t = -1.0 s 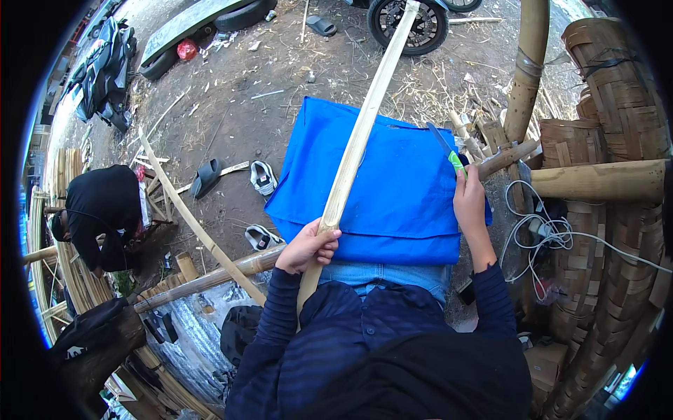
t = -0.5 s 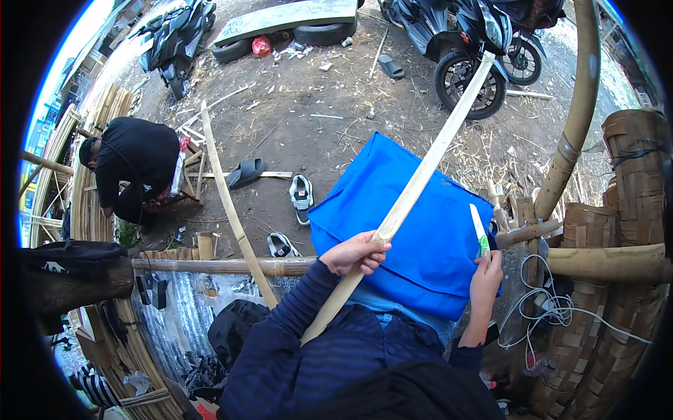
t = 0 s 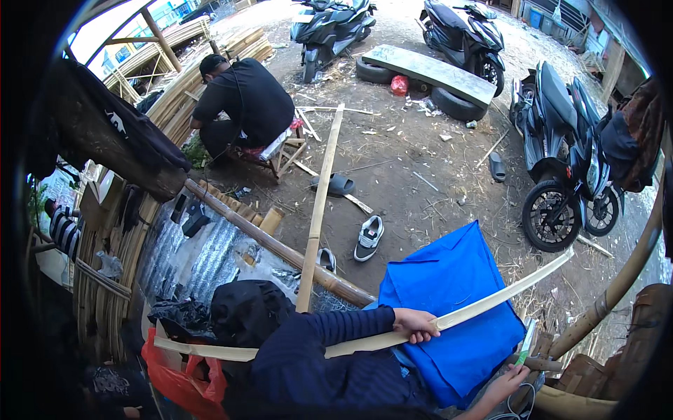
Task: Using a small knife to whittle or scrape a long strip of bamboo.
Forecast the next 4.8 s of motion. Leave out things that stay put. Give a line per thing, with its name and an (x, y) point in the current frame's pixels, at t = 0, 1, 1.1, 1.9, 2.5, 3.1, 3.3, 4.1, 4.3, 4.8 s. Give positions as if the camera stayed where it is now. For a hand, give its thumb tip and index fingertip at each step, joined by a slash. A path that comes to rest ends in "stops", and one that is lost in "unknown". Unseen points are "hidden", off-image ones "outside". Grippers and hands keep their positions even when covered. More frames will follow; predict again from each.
long pale bamboo strip: (405, 336) (489, 286) (487, 290) (476, 304) (467, 307) (462, 306) (457, 309) (455, 305) (458, 314) (454, 306)
small green-handled knife: (524, 354) (481, 296) (476, 305) (483, 312) (508, 299) (449, 321) (463, 314) (457, 312) (512, 297) (447, 318)
left hand: (439, 334)/(438, 330) (458, 316)/(452, 314) (459, 319)/(453, 317) (445, 340)/(443, 331) (438, 337)/(440, 328) (443, 334)/(442, 326) (440, 340)/(440, 329) (435, 337)/(439, 323) (429, 346)/(432, 334) (432, 337)/(437, 323)
right hand: (519, 363)/(515, 362) (484, 313)/(490, 314) (474, 319)/(480, 322) (485, 319)/(488, 331) (495, 309)/(499, 322) (444, 328)/(457, 337) (462, 320)/(473, 331) (455, 320)/(467, 328) (503, 305)/(508, 318) (444, 327)/(457, 335)

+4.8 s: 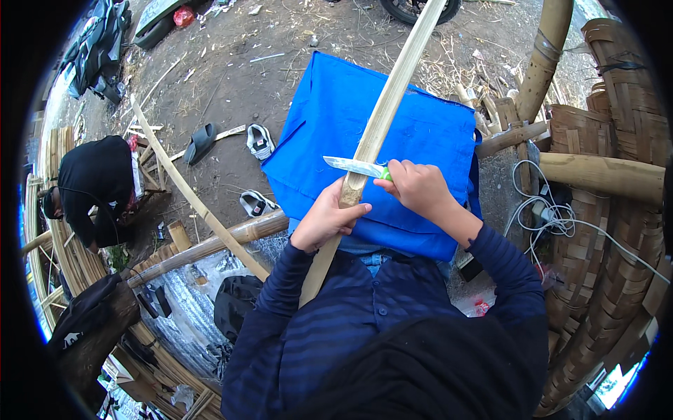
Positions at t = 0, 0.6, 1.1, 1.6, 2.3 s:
long pale bamboo strip: (366, 155) (385, 170) (367, 161) (372, 149) (386, 145)
small green-handled knife: (373, 170) (451, 85) (376, 159) (394, 107) (436, 66)
left hand: (372, 208)/(366, 186) (378, 228)/(375, 210) (368, 213)/(365, 197) (363, 211)/(359, 196) (367, 223)/(361, 208)
right hand: (378, 182)/(401, 179) (449, 96)/(462, 108) (383, 167)/(404, 166) (396, 115)/(414, 120) (439, 70)/(451, 80)

